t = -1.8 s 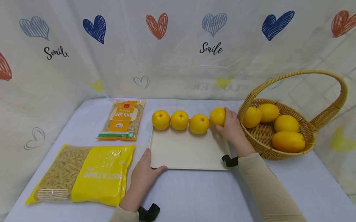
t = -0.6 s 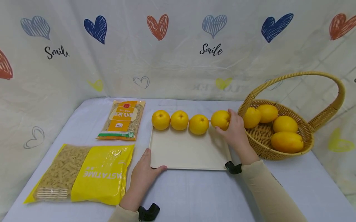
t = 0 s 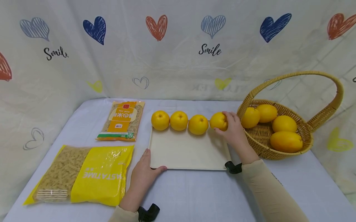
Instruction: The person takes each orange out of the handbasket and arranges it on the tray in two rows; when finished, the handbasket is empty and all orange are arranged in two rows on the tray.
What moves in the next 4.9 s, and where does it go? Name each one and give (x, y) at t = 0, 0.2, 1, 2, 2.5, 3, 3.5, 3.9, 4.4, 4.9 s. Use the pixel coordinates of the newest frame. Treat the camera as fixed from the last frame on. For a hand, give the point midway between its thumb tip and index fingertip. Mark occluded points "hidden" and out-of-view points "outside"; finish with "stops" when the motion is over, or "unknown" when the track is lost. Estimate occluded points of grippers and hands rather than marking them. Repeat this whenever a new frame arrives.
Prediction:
orange: (286, 142) (286, 142) (286, 142) (286, 142) (286, 142) (285, 141) (285, 141) (287, 135) (245, 128) (186, 131)
right hand: (225, 120) (227, 120) (224, 121) (236, 122) (292, 128) (296, 135) (295, 136) (294, 131) (252, 125) (191, 130)

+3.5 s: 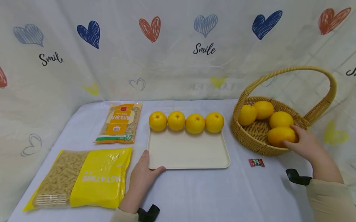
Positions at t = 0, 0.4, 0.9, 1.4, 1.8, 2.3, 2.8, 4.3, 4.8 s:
orange: (282, 137) (283, 130) (241, 124) (183, 130) (163, 133) (156, 138) stops
right hand: (292, 132) (291, 127) (248, 122) (187, 129) (168, 131) (160, 136) (159, 138) (211, 105) (266, 104)

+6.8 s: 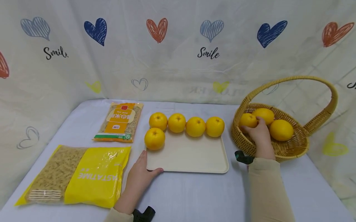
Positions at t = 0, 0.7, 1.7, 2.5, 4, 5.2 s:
orange: (248, 123) (252, 120) (251, 114) (178, 133) (177, 139) (178, 139)
right hand: (257, 120) (259, 117) (259, 113) (184, 131) (193, 132) (283, 123)

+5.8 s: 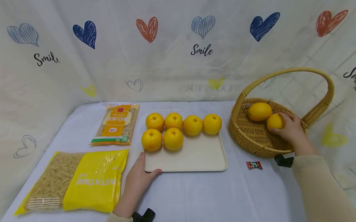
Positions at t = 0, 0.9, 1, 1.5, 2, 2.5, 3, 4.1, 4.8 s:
orange: (276, 123) (277, 121) (274, 121) (255, 121) (224, 125) (212, 131) (206, 137) (196, 140) (195, 141)
right hand: (280, 119) (283, 117) (281, 118) (264, 120) (231, 126) (218, 128) (211, 132) (200, 140) (200, 140)

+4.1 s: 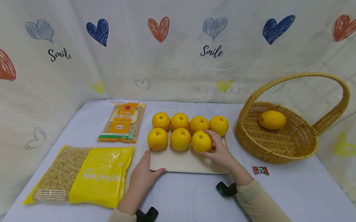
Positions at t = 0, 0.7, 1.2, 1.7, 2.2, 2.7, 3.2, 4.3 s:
right hand: (206, 141) (206, 142) (206, 142) (206, 142) (212, 138) (273, 121) (280, 120) (281, 125)

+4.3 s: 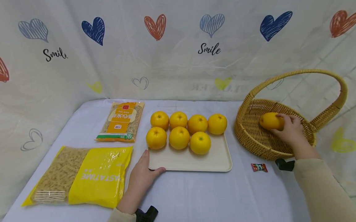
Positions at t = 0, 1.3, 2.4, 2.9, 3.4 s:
orange: (272, 121) (277, 120) (225, 139) (222, 142) hidden
right hand: (280, 122) (286, 117) (233, 137) (228, 140) unknown

